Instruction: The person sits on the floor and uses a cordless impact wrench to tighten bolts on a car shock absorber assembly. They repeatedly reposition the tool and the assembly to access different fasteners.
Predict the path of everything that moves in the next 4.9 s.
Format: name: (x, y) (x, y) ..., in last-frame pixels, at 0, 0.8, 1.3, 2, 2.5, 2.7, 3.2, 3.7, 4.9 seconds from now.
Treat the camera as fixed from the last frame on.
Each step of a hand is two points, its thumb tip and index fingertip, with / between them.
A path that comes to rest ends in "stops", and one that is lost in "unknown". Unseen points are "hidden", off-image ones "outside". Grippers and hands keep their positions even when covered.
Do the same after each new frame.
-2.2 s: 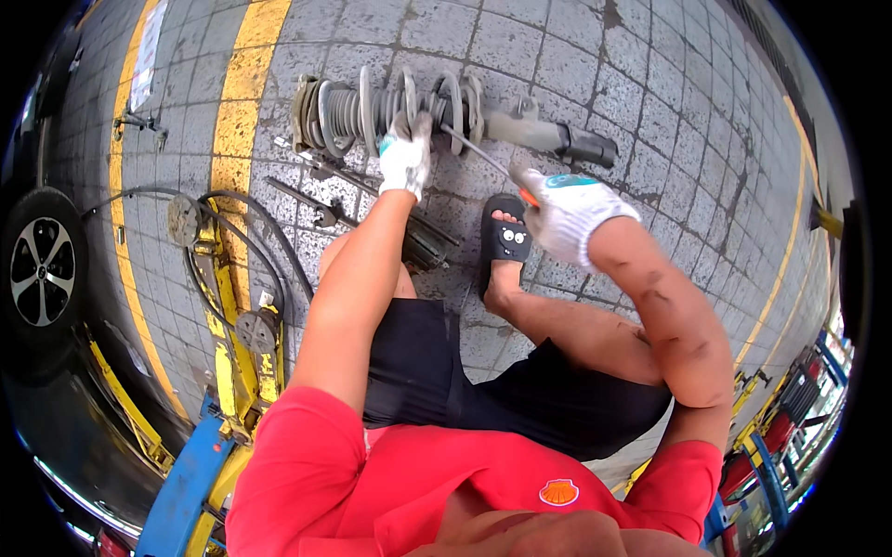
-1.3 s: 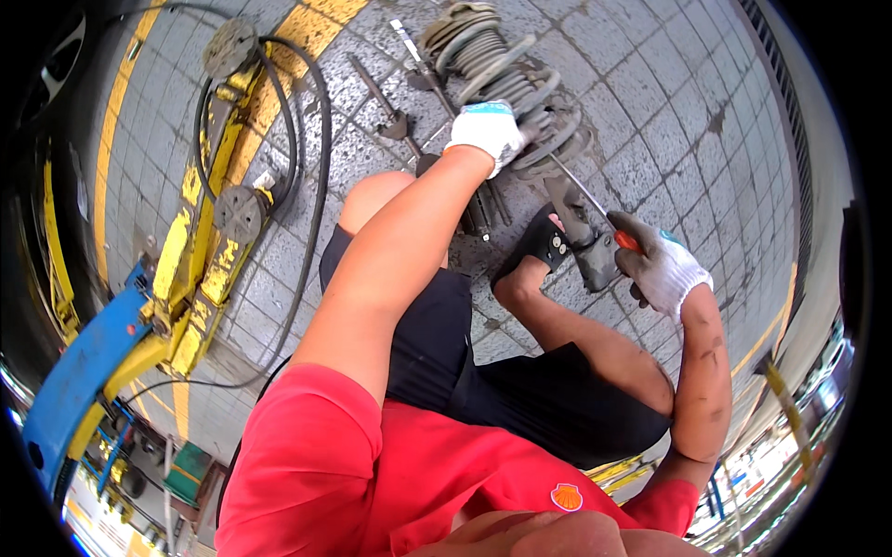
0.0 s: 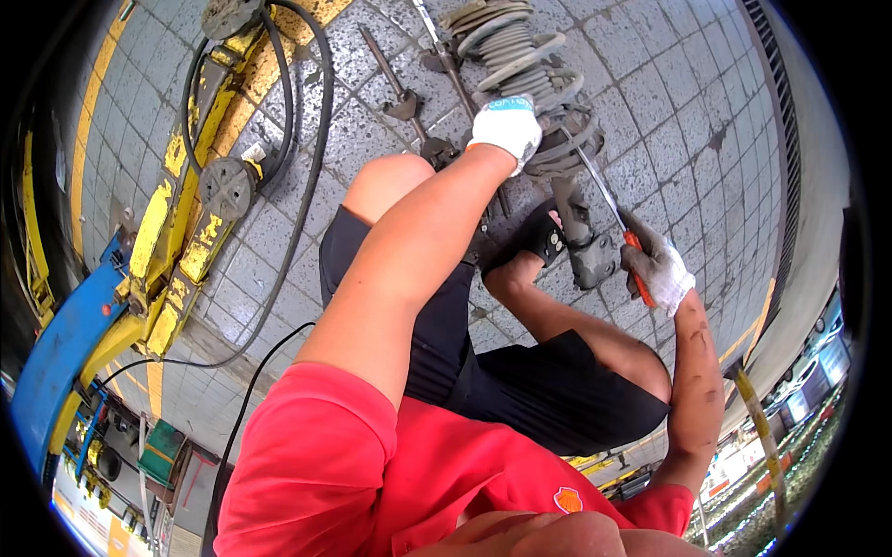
shock absorber strut with coil spring: (548, 114) (546, 120) (535, 117) (552, 123) (582, 116) (607, 112) (618, 113) (613, 115) (705, 104)
orange-handled screwdriver: (616, 216) (615, 214) (606, 195) (611, 172) (665, 214) (674, 198) (679, 181) (650, 186) (661, 256)
left hand: (545, 120)/(525, 108) (541, 119)/(517, 109) (527, 128)/(509, 104) (544, 128)/(529, 100) (596, 97)/(592, 82) (581, 104)/(599, 83) (604, 92)/(626, 73) (603, 88)/(621, 68) (563, 166)/(575, 139)
right hand: (627, 256)/(621, 218) (624, 243)/(618, 206) (614, 220)/(605, 186) (618, 210)/(617, 174) (681, 270)/(678, 230) (685, 225)/(678, 197) (690, 212)/(684, 178) (658, 221)/(663, 192) (637, 313)/(648, 311)

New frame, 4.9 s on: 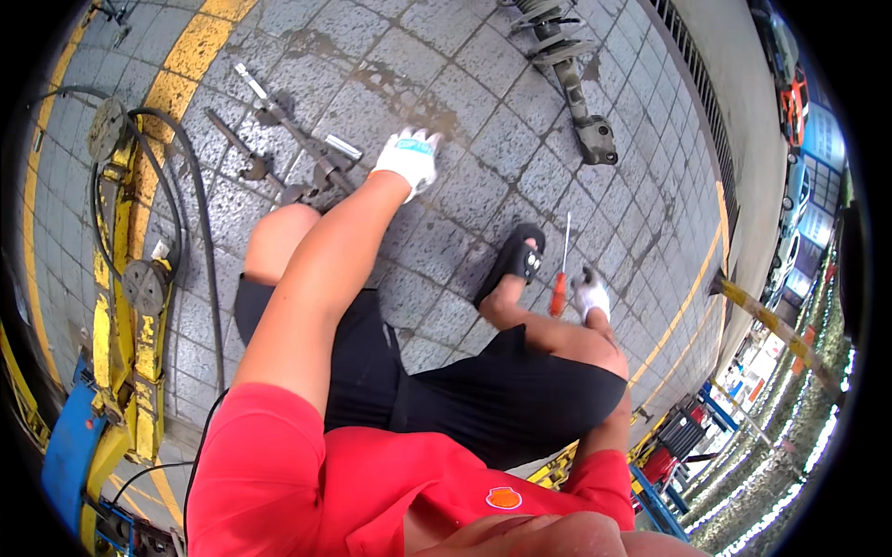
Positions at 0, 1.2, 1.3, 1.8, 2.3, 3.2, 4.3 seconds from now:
shock absorber strut with coil spring: (552, 39) (597, 31) (582, 20) (530, 14) (509, 68) (514, 64) (507, 65)
spring compressor rod with chrome socket: (297, 132) (297, 132) (297, 132) (297, 132) (297, 132) (331, 167) (332, 134)
left hand: (428, 164)/(433, 134) (423, 195)/(411, 176) (401, 219)/(392, 204) (344, 283)/(309, 286) (363, 221)/(324, 217) (371, 232)/(331, 247) (407, 167)/(390, 181)
right hand: (574, 277)/(587, 271) (578, 82)/(600, 74) (561, 80)/(575, 68) (532, 85)/(549, 63) (544, 141)/(551, 108) (548, 135)/(547, 108) (549, 134)/(552, 104)

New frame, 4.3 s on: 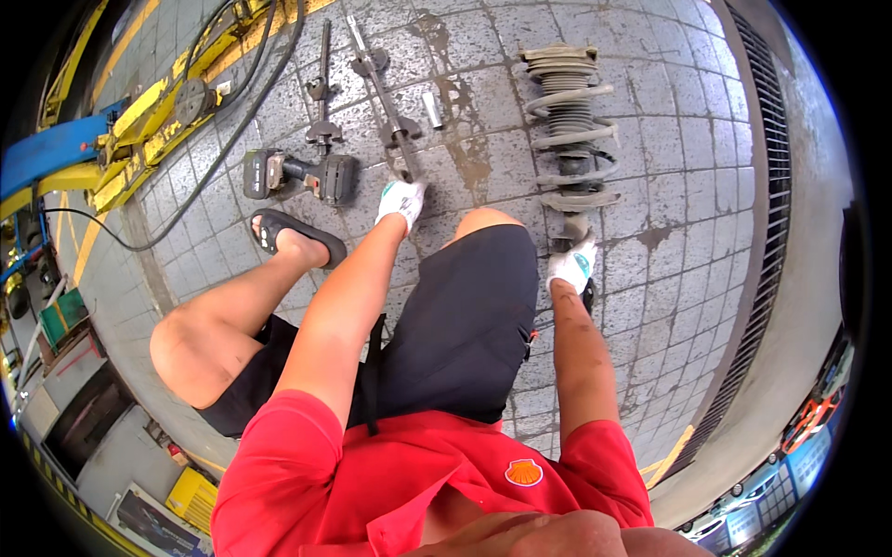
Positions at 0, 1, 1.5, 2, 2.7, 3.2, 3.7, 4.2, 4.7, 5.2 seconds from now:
shock absorber strut with coil spring: (574, 167) (576, 164) (574, 168) (527, 171) (473, 178) (462, 165) (467, 163) (469, 177) (468, 190) (476, 195)
spring compressor rod with chrome socket: (387, 109) (365, 126) (391, 90) (367, 101) (366, 123) (418, 143) (478, 157) (475, 169) (477, 167) (490, 164)
left hand: (423, 180)/(406, 181) (372, 152)/(371, 147) (362, 143)/(357, 114) (351, 150)/(344, 126) (359, 164)/(354, 147) (439, 172)/(433, 164) (505, 186)/(480, 182) (445, 107)/(456, 71) (484, 88)/(461, 64) (452, 96)/(439, 81)
right hand: (565, 253)/(590, 232) (563, 252)/(590, 229) (616, 206)/(638, 201) (521, 214)/(543, 193) (489, 223)/(529, 200) (480, 214)/(514, 175) (522, 190)/(504, 175) (469, 213)/(475, 207) (487, 209)/(483, 195) (514, 175)/(499, 173)

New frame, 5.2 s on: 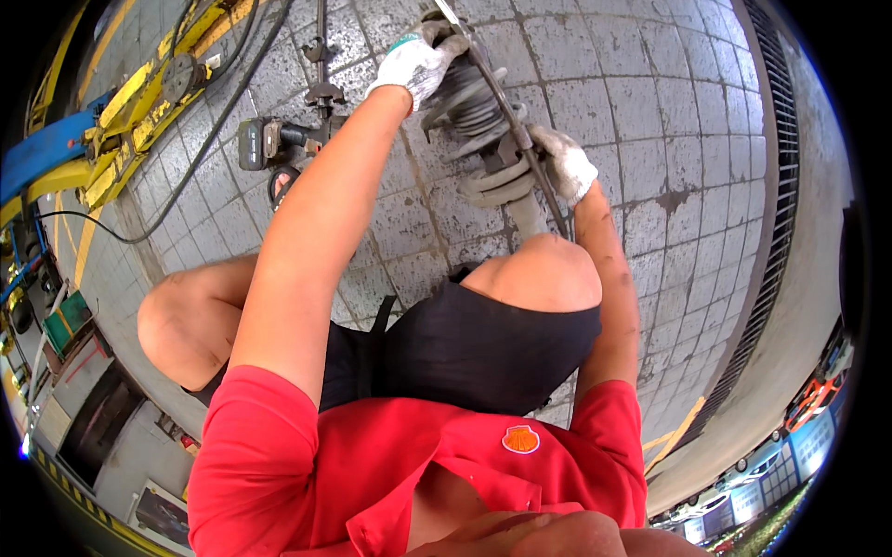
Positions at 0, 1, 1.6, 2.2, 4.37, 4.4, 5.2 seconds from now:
right hand: (532, 129)/(516, 127) (509, 146)/(535, 117) (516, 160)/(544, 121) (548, 146)/(546, 133) (566, 182)/(564, 191) (568, 182)/(567, 188) (563, 189)/(561, 188)

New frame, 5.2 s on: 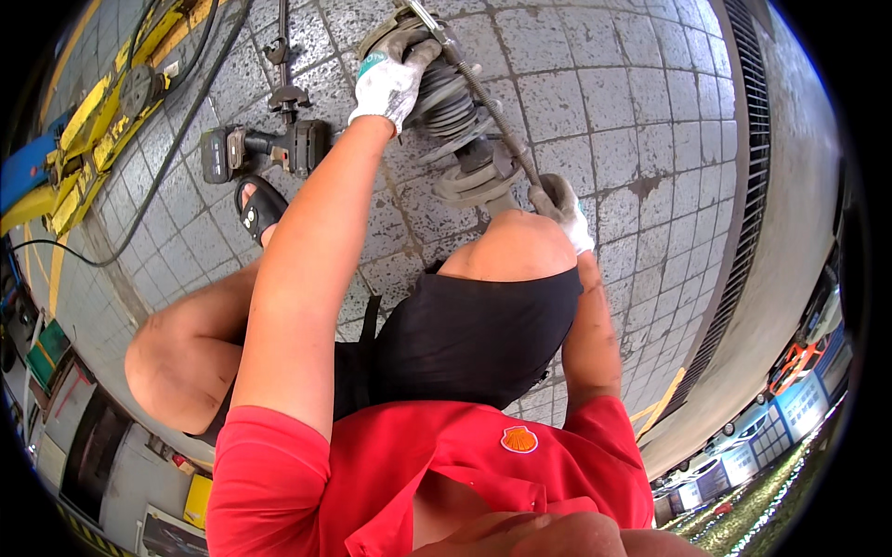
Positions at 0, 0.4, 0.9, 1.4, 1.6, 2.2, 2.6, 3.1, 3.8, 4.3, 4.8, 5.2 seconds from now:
spring compressor rod with chrome socket: (495, 114) (495, 112) (495, 113) (490, 110) (490, 104) (490, 104) (488, 110) (496, 98) (489, 88) (477, 84) stops
left hand: (436, 46)/(420, 37) (438, 46)/(415, 36) (435, 44)/(414, 34) (436, 46)/(417, 36) (441, 47)/(418, 34) (438, 48)/(416, 39) (442, 82)/(410, 43) (485, 194)/(472, 158) (514, 179)/(484, 154) (497, 190)/(480, 167) (500, 187)/(483, 159) (506, 190)/(484, 162)
right hand: (539, 184)/(536, 182) (539, 189)/(539, 188) (528, 185)/(542, 167) (482, 172)/(514, 127) (485, 170)/(513, 122) (491, 181)/(512, 129) (486, 183)/(507, 130) (485, 176)/(504, 131) (496, 31)/(498, 27) outside outside outside

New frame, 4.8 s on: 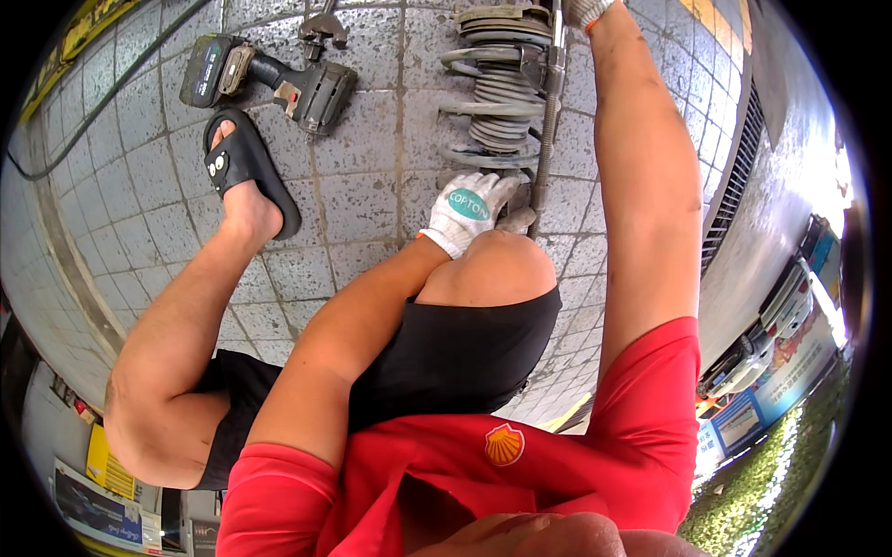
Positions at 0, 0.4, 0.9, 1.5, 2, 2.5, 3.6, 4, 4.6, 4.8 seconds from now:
spring compressor rod with chrome socket: (551, 111) (554, 109) (562, 109) (564, 106) (563, 109) (559, 122) (553, 125) (557, 125) (560, 136) (555, 138)
left hand: (522, 217)/(511, 180) (529, 222)/(511, 183) (513, 217)/(515, 183) (515, 212)/(509, 189) (511, 211)/(508, 189) (510, 213)/(503, 190) (509, 217)/(500, 195) stops

